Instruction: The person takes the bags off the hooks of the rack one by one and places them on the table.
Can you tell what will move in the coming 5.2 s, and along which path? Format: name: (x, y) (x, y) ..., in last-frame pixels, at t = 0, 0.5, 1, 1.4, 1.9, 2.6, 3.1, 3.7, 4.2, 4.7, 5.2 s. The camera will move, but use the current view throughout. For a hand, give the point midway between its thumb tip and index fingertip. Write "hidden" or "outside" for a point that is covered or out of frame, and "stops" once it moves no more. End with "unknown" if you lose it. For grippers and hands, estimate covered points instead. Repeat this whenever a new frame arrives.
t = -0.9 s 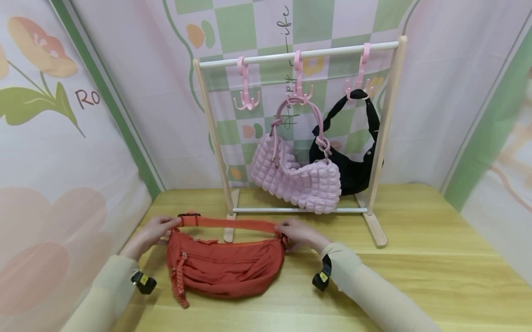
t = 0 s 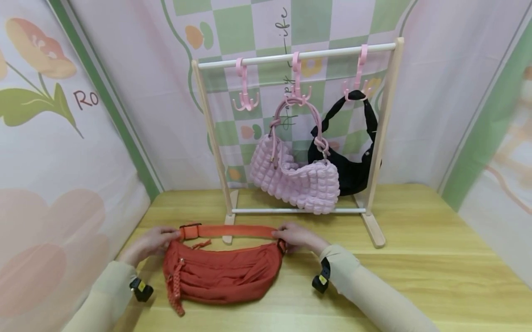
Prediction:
left hand: (192, 233) (192, 236) (191, 238) (191, 238) (190, 238) (188, 227) (200, 215) (210, 202) (220, 191) (230, 178) (238, 170)
right hand: (284, 237) (284, 236) (284, 237) (285, 238) (285, 237) (293, 227) (300, 214) (310, 202) (321, 189) (329, 176) (335, 167)

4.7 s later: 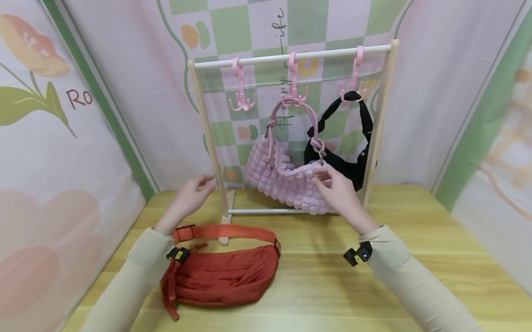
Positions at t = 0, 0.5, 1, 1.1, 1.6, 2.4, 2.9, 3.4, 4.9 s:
left hand: (227, 178) (234, 170) (240, 159) (241, 156) (247, 149) (260, 138) (270, 130) (273, 117) (287, 81)
right hand: (325, 176) (331, 167) (336, 160) (336, 158) (335, 153) (334, 140) (330, 134) (331, 130) (335, 125)

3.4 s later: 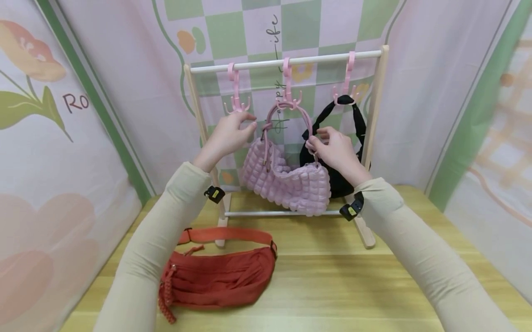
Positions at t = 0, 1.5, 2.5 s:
left hand: (268, 121) (281, 85) (287, 67)

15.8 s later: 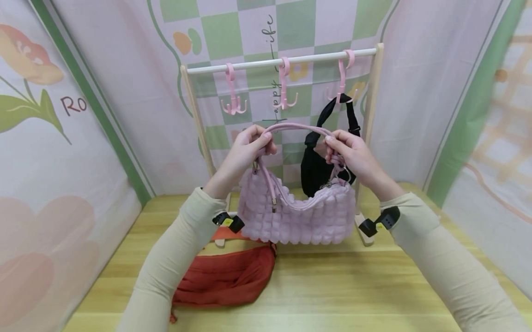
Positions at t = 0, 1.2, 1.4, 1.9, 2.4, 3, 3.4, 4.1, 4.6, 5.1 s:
left hand: (282, 136) (280, 144) (280, 146) (277, 150) (273, 151) (270, 153) (271, 156) (273, 160) (272, 167) (270, 165)
right hand: (337, 143) (339, 157) (341, 157) (342, 159) (342, 167) (344, 163) (348, 162) (352, 160) (350, 165) (356, 164)

